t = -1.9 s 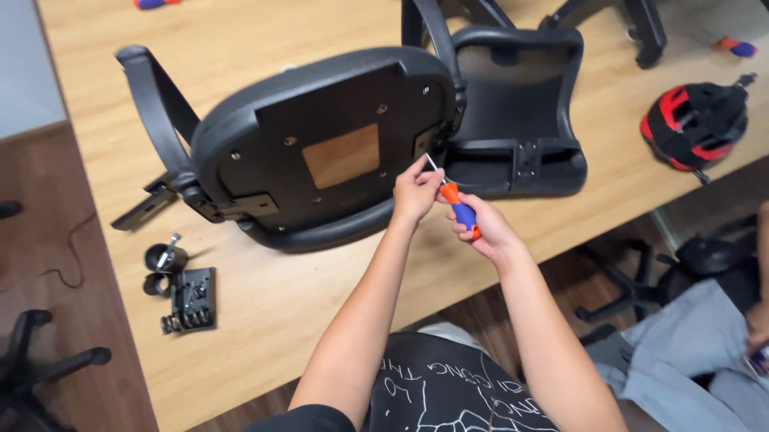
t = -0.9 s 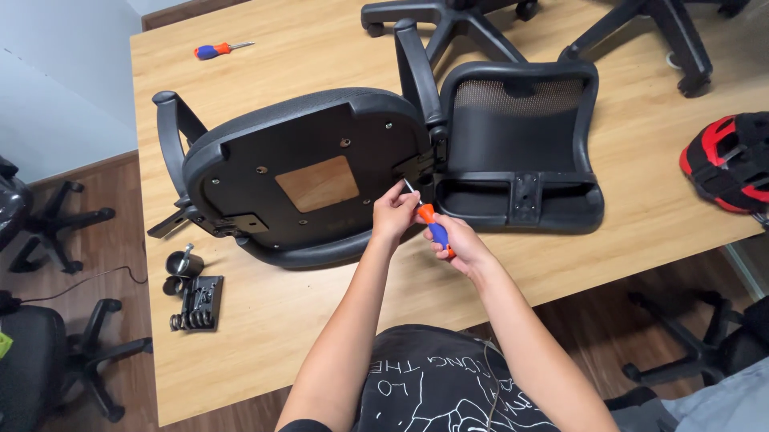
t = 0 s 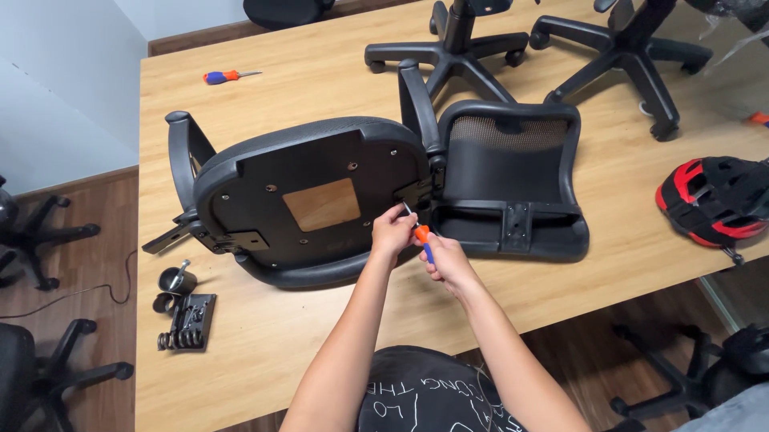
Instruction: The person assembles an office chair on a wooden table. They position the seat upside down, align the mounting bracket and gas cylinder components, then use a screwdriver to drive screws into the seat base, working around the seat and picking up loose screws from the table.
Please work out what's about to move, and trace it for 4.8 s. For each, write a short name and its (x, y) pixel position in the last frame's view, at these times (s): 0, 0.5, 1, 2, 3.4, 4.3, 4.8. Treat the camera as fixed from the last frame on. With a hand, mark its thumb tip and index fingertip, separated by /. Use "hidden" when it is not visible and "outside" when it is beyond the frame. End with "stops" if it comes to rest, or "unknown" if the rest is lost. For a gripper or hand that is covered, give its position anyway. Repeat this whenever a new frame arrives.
right hand: (430, 233)/(415, 242) (424, 237)/(427, 241) (436, 232)/(416, 235) (440, 236)/(425, 243) (430, 243)/(424, 246) (427, 246)/(425, 244) (426, 247)/(435, 228)

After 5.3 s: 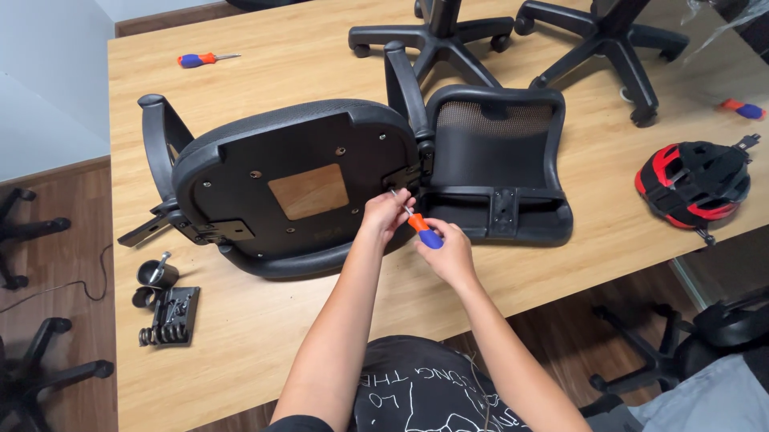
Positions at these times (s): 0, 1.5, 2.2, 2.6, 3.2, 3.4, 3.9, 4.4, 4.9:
orange and blue screwdriver: (418, 224) (244, 302) (200, 295) (257, 267) (412, 215) (427, 211) (432, 206) stops
small metal screw: (393, 192) (152, 312) (121, 318) hidden hidden hidden hidden hidden hidden
left hand: (405, 192)/(408, 192) (160, 305)/(151, 300) (131, 320)/(117, 315) (181, 244)/(182, 258) (394, 185)/(390, 178) (408, 182)/(399, 173) (409, 179)/(404, 173) stops
right hand: (416, 244)/(426, 221) (256, 314)/(249, 295) (201, 309)/(205, 292) (261, 279)/(258, 269) (421, 219)/(407, 214) (434, 214)/(420, 205) (440, 212)/(426, 200) (442, 209)/(428, 206) (436, 206)/(424, 207)

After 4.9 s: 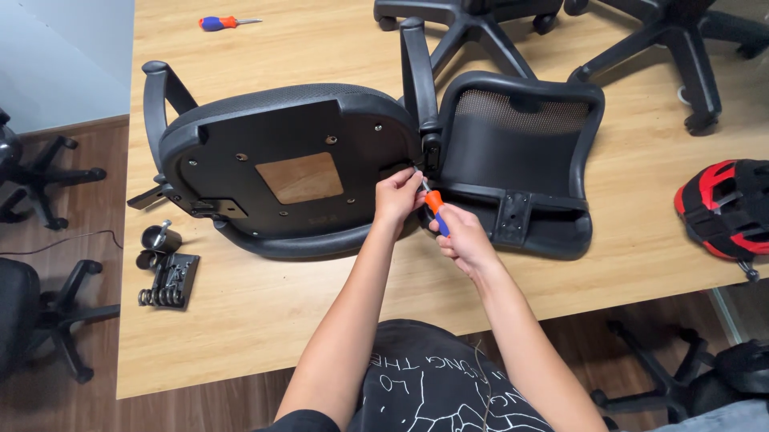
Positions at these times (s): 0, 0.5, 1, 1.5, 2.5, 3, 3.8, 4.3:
left hand: (418, 172)/(421, 168) (428, 170)/(428, 172) (424, 170)/(428, 171) (427, 172)/(427, 169) (431, 172)/(429, 179) stops
right hand: (442, 208)/(430, 207) (451, 201)/(438, 201) (450, 202)/(430, 206) (439, 208)/(427, 204) (433, 212)/(442, 191) (439, 208)/(439, 199) (431, 217)/(443, 195) (429, 220)/(437, 201)

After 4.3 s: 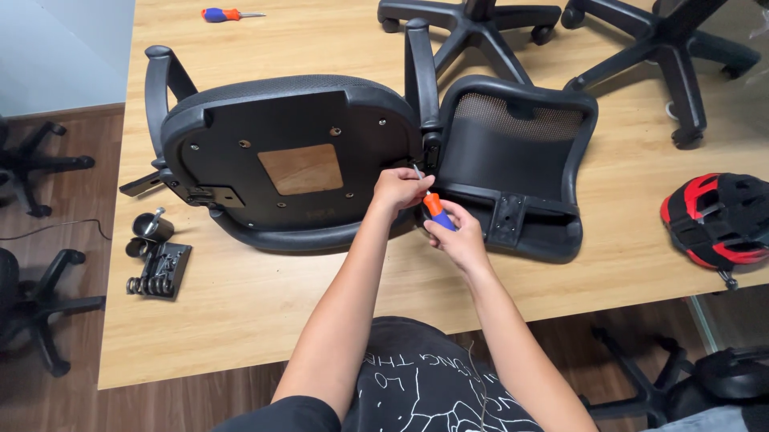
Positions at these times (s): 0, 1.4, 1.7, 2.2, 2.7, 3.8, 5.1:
orange and blue screwdriver: (434, 206) (430, 210) (433, 209) (435, 227) (416, 252) (443, 232) (432, 223)
small dark screw: (415, 167) hidden hidden hidden (363, 253) hidden hidden
left hand: (433, 176)/(428, 181) (416, 159)/(420, 169) (410, 162)/(416, 169) (394, 190)/(393, 193) (373, 254)/(369, 251) (381, 252)/(373, 241) (421, 189)/(417, 184)
right hand: (428, 222)/(436, 203) (433, 212)/(427, 205) (434, 216)/(434, 204) (442, 231)/(434, 223) (422, 255)/(415, 250) (448, 233)/(438, 229) (443, 224)/(429, 224)

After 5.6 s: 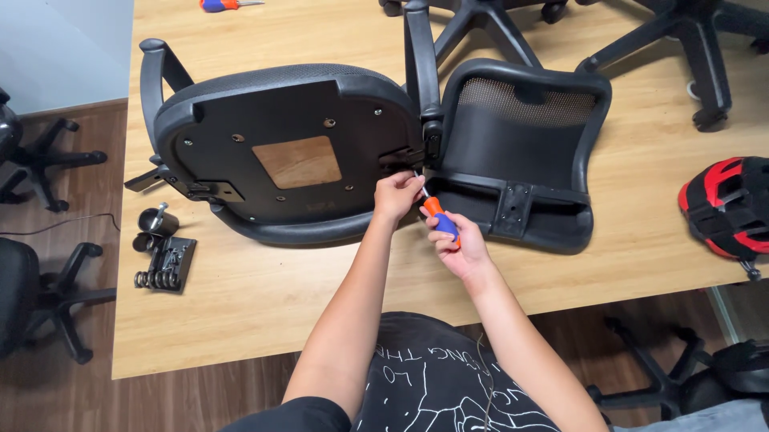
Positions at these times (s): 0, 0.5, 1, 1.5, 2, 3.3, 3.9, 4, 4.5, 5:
left hand: (422, 177)/(419, 174) (421, 176)/(421, 175) (421, 176)/(419, 177) (423, 178)/(423, 179) (424, 182)/(423, 182) (404, 104)/(382, 73) stops
right hand: (446, 213)/(425, 208) (439, 210)/(428, 213) (441, 210)/(428, 211) (445, 203)/(443, 194) (440, 207)/(437, 202) (440, 204)/(434, 203) (436, 205)/(426, 208) (429, 208)/(428, 201) (436, 201)/(433, 199) (443, 198)/(433, 205)

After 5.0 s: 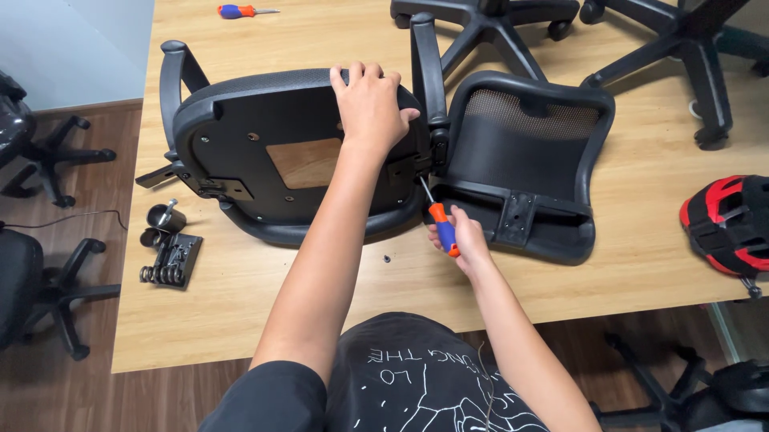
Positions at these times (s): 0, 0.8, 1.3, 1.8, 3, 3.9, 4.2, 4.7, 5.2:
orange and blue screwdriver: (439, 216) (436, 215) (437, 214) (435, 214) (428, 193) (439, 187) stops
right hand: (448, 208)/(438, 214) (427, 218)/(432, 214) (427, 218)/(432, 208) (428, 213)/(432, 203) (428, 170)/(424, 171) (420, 172)/(428, 172) (421, 174)/(424, 178) (420, 176)/(427, 174) (419, 177)/(426, 181)

